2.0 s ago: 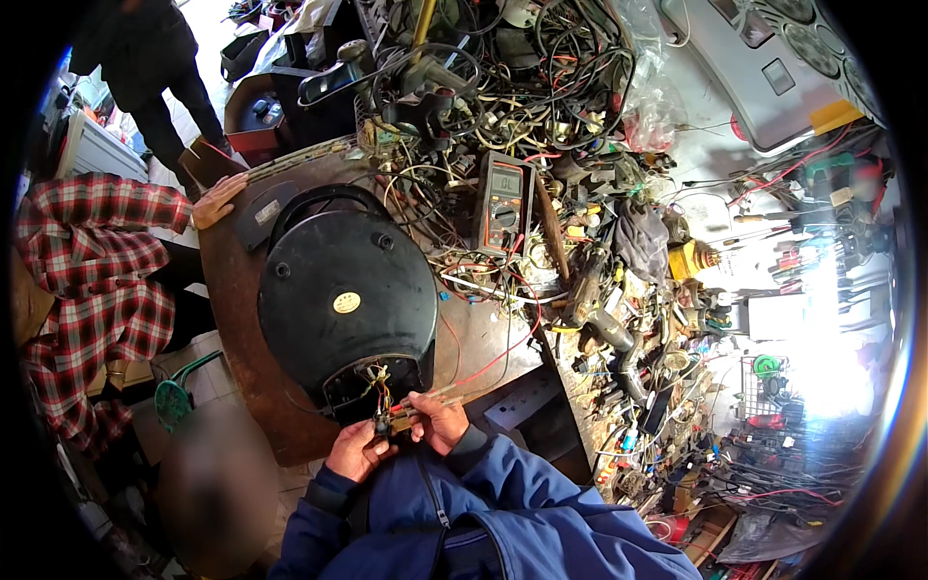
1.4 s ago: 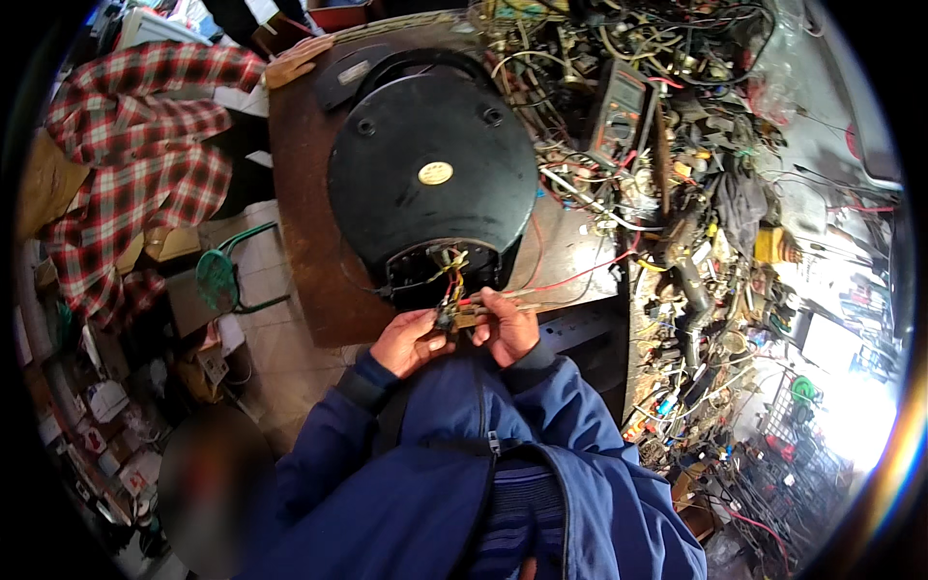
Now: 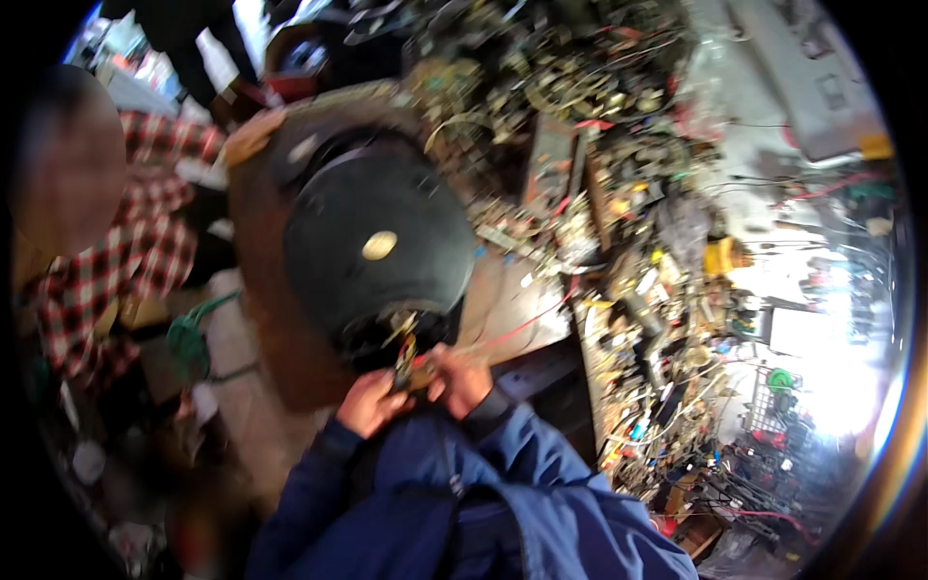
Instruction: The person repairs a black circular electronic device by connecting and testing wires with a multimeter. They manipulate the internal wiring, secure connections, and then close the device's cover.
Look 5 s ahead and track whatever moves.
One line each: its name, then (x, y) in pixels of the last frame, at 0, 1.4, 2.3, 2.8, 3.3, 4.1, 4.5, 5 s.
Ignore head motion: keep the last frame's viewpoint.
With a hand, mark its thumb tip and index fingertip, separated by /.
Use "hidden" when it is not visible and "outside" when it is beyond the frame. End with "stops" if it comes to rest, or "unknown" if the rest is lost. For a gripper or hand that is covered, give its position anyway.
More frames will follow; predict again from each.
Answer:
pair of multimeter test probes: (452, 357) (430, 318) (444, 337) (421, 328) (422, 326) (422, 324) stops
left hand: (388, 375)/(403, 376) (422, 385)/(406, 374) (389, 349)/(390, 339) (378, 334)/(380, 325) (400, 339)/(402, 316) (391, 360)/(394, 354) (391, 350)/(393, 342) (382, 335)/(382, 323)
right hand: (440, 349)/(430, 357) (420, 333)/(417, 329) (425, 344)/(421, 337) (409, 342)/(406, 343) (411, 345)/(411, 349) (408, 337)/(407, 340) stops

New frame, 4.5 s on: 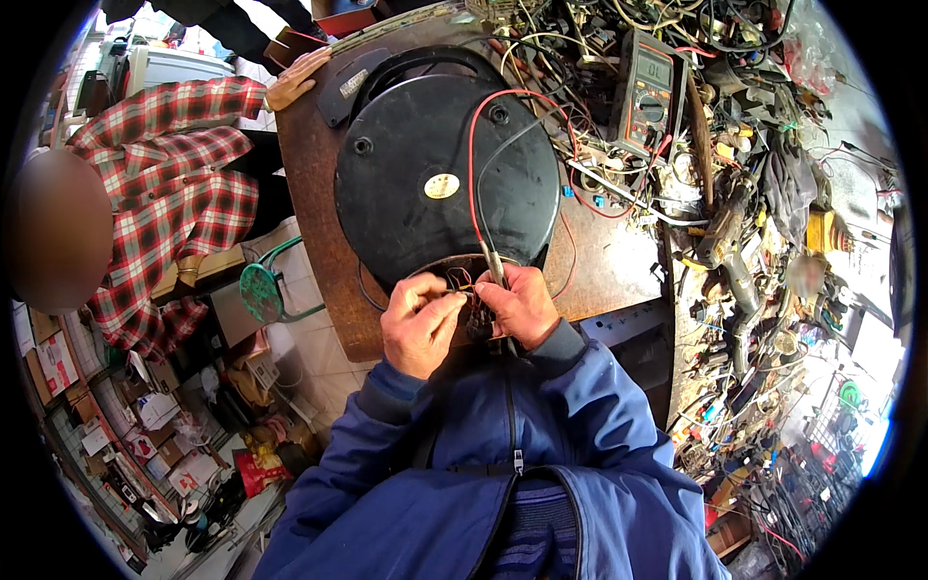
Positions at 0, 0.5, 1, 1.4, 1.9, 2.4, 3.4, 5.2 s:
pair of multimeter test probes: (496, 270) (498, 272) (500, 277) (491, 276) (604, 259) (634, 236) stops
black power cord: (362, 287) (362, 287) (362, 287) (362, 287) (362, 287) (362, 287) (327, 230) (522, 295)
left hand: (456, 303)/(458, 295) (447, 284)/(447, 271) (444, 277)/(446, 268) (447, 276)/(448, 265) (365, 308)/(361, 292) (411, 325)/(392, 299) (333, 222)/(326, 210) (364, 408)/(359, 396)
right hand: (481, 286)/(478, 292) (481, 287)/(480, 292) (479, 291)/(483, 283) (476, 286)/(475, 282) (590, 254)/(589, 264) (615, 259)/(624, 256) (542, 292)/(546, 284) (598, 146)/(607, 114)

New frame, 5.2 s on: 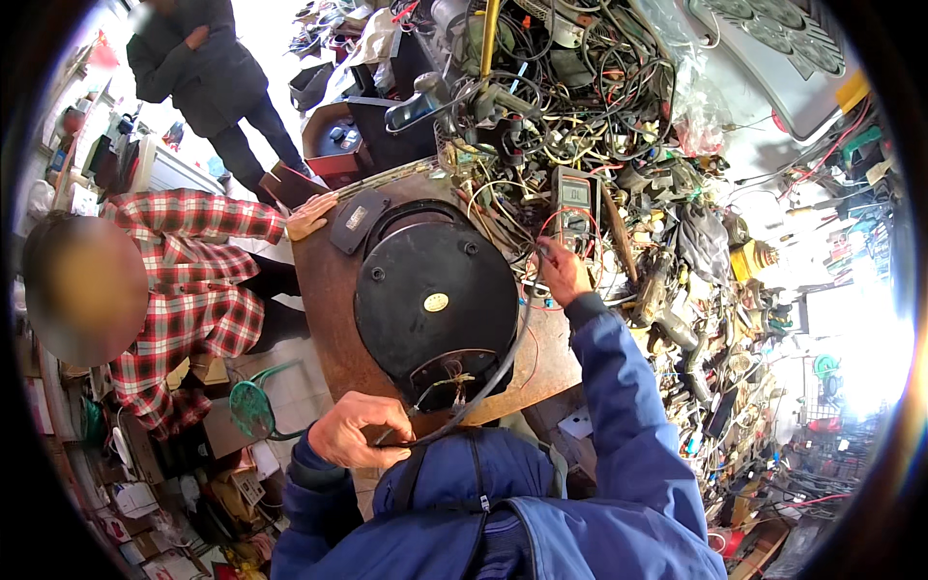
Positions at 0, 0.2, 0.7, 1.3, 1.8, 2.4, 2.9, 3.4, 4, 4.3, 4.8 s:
black power cord: (500, 370) (494, 333) (450, 296) (429, 292) (351, 287) (235, 342) (247, 455) (287, 460) (479, 433) (485, 430) (300, 490)
left hand: (405, 450)/(402, 439) (435, 444)/(430, 429) (430, 408)/(431, 404) (375, 403)/(372, 385) (388, 363)/(365, 337) (381, 347)/(369, 327) (338, 401)/(344, 395) (311, 491)/(309, 486) (470, 442)/(467, 421) (479, 427)/(494, 417) (425, 423)/(424, 423)
right hand: (539, 263)/(543, 239) (530, 198)/(528, 189) (550, 197)/(553, 193) (492, 180)/(498, 191) (376, 188)/(376, 188) (250, 176)/(266, 170) (340, 465)/(377, 447) (382, 527)/(384, 517) (426, 574)/(421, 569) (429, 573)/(431, 563) (433, 553)/(429, 546)

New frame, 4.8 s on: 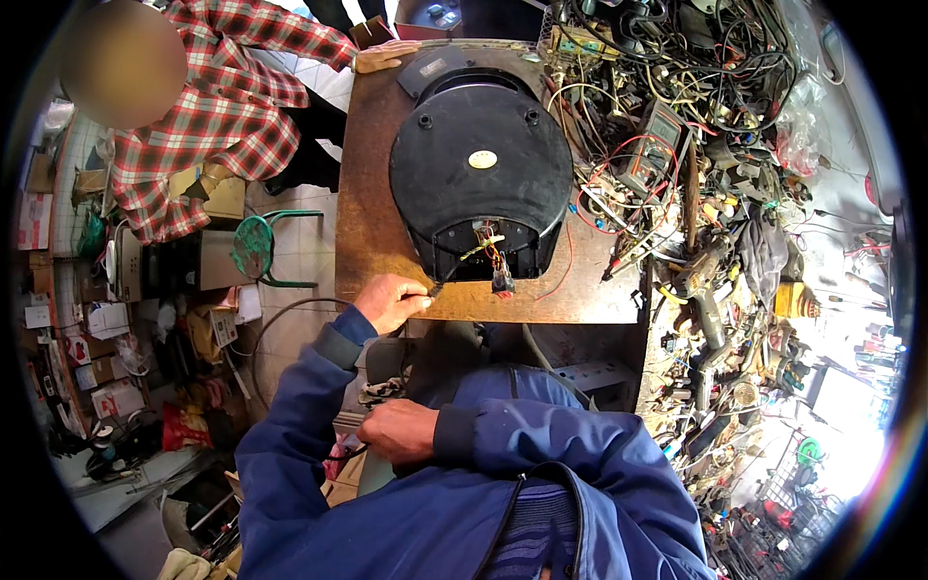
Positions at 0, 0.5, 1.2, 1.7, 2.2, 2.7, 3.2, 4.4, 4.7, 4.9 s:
black power cord: (264, 331) (393, 263) (399, 296) (407, 314) (375, 342) (375, 344) (381, 373) (383, 380) (383, 382) (369, 380)
left hand: (426, 302)/(425, 302) (404, 271)/(398, 264) (395, 298)/(401, 308) (396, 352)/(408, 347) (337, 352)/(344, 349) (346, 367)/(355, 359) (326, 363)/(331, 362) (354, 456)/(361, 441) (343, 434)/(347, 420) (371, 434)/(370, 417)
right hand: (377, 448)/(376, 439) (384, 412)/(386, 402) (407, 305)/(416, 329) (416, 288)/(419, 307) (424, 311)/(424, 320) (412, 294)/(414, 318) (450, 313)/(446, 328) (428, 295)/(413, 297) (421, 308)/(421, 321) (409, 313)/(418, 326)

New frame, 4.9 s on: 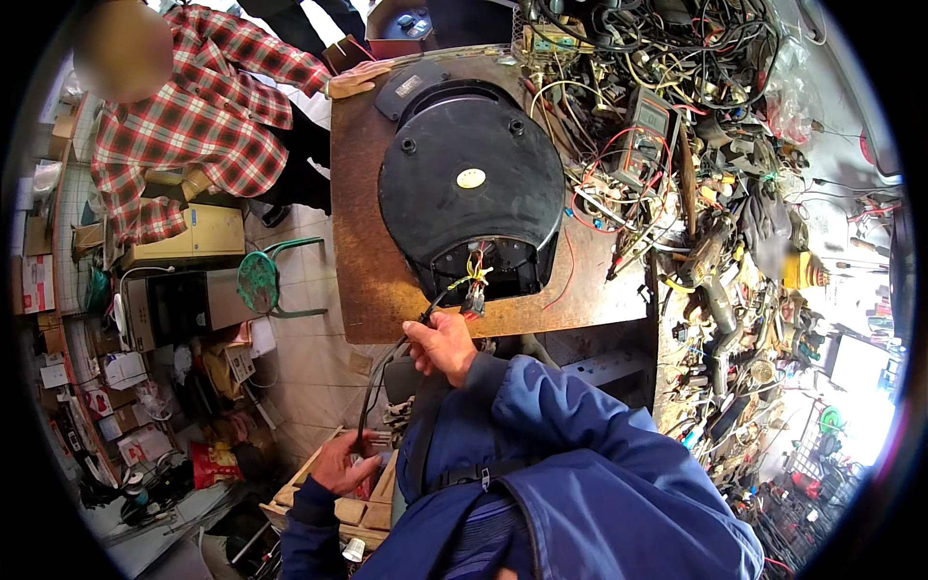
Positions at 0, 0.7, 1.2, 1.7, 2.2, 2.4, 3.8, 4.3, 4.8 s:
small black wired switch: (473, 303) (473, 303) (517, 290) (526, 280) (512, 295) (499, 299) (503, 297) (493, 302) (493, 302)
black power cord: (367, 399) (337, 296) (373, 293) (418, 287) (428, 301) (421, 307) (421, 329) (413, 328) (414, 337)
left hand: (373, 457)/(371, 439) (331, 317)/(340, 310) (382, 302)/(379, 271) (437, 293)/(424, 276) (431, 295)/(428, 306) (426, 295)/(425, 309) (454, 272)/(459, 286) stops
right hand: (406, 322)/(416, 336) (458, 327)/(489, 306) (525, 311)/(526, 274) (531, 296)/(530, 268) (520, 316)/(518, 279) (504, 324)/(499, 290) (514, 317)/(509, 280) (510, 286)/(512, 267) (497, 285)/(497, 275)

